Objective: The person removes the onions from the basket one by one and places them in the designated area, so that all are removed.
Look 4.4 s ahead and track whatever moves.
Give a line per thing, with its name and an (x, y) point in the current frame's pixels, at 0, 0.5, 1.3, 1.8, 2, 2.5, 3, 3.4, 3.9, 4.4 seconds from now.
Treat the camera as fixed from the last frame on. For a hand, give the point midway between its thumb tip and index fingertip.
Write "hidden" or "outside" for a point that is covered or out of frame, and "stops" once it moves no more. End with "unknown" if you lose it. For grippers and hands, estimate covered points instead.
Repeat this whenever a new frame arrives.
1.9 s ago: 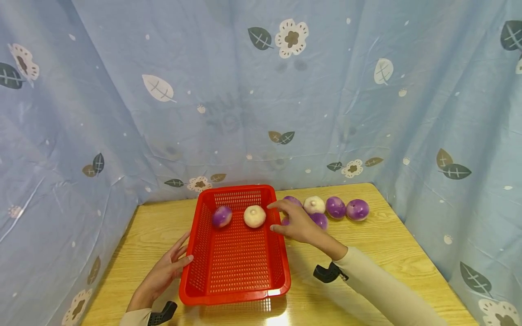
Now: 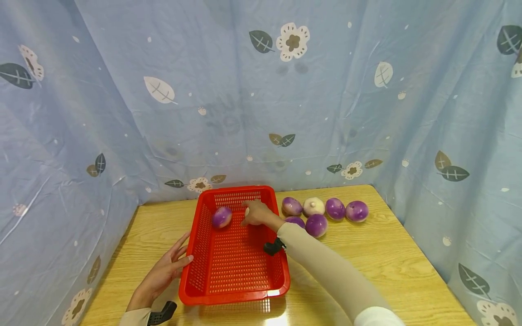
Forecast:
white onion: (251, 215) (241, 224) (238, 236) (233, 236) (233, 234) (236, 233) (244, 231) (255, 225) (272, 219) (290, 217)
right hand: (242, 216) (240, 224) (232, 236) (228, 236) (228, 234) (231, 233) (240, 229) (251, 223) (269, 218) (289, 214)

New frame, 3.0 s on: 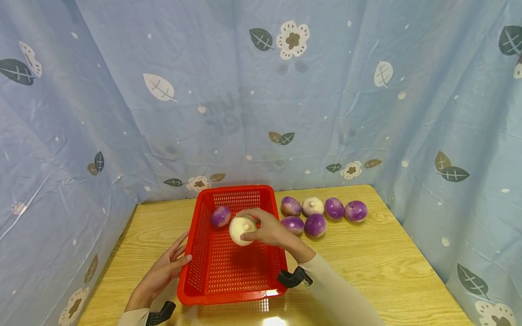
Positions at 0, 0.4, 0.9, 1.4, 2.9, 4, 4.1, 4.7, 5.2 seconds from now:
white onion: (242, 230) (253, 224) (270, 219) (289, 216) (338, 223) (336, 229) stops
right hand: (239, 229) (249, 223) (268, 217) (288, 213) (338, 218) (339, 225) (339, 225) (348, 213) (340, 205)

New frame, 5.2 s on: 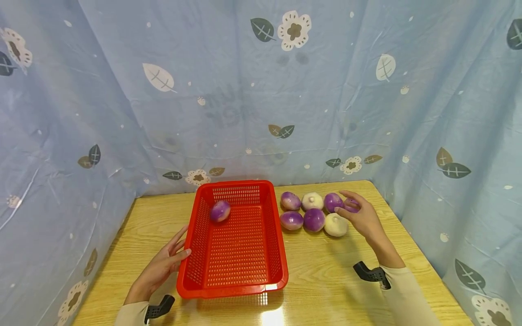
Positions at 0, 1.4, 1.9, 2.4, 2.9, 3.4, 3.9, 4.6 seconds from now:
right hand: (340, 201) (272, 207) (250, 211) (233, 215) (224, 213) (222, 209) (219, 210) (215, 214)

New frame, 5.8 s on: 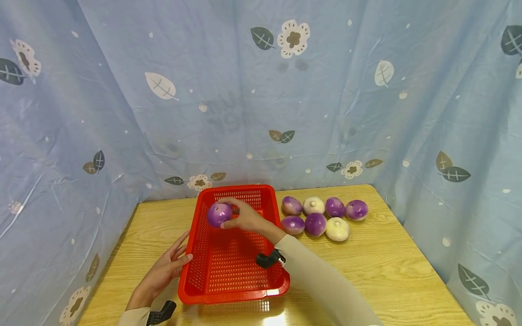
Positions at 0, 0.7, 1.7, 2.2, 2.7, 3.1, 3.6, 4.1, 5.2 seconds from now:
purple onion: (219, 215) (230, 217) (268, 217) (291, 215) (316, 215) (337, 214) (356, 220) (364, 224) (364, 229)
right hand: (218, 216) (231, 218) (271, 220) (294, 217) (319, 217) (340, 217) (360, 220) (368, 224) (368, 229)

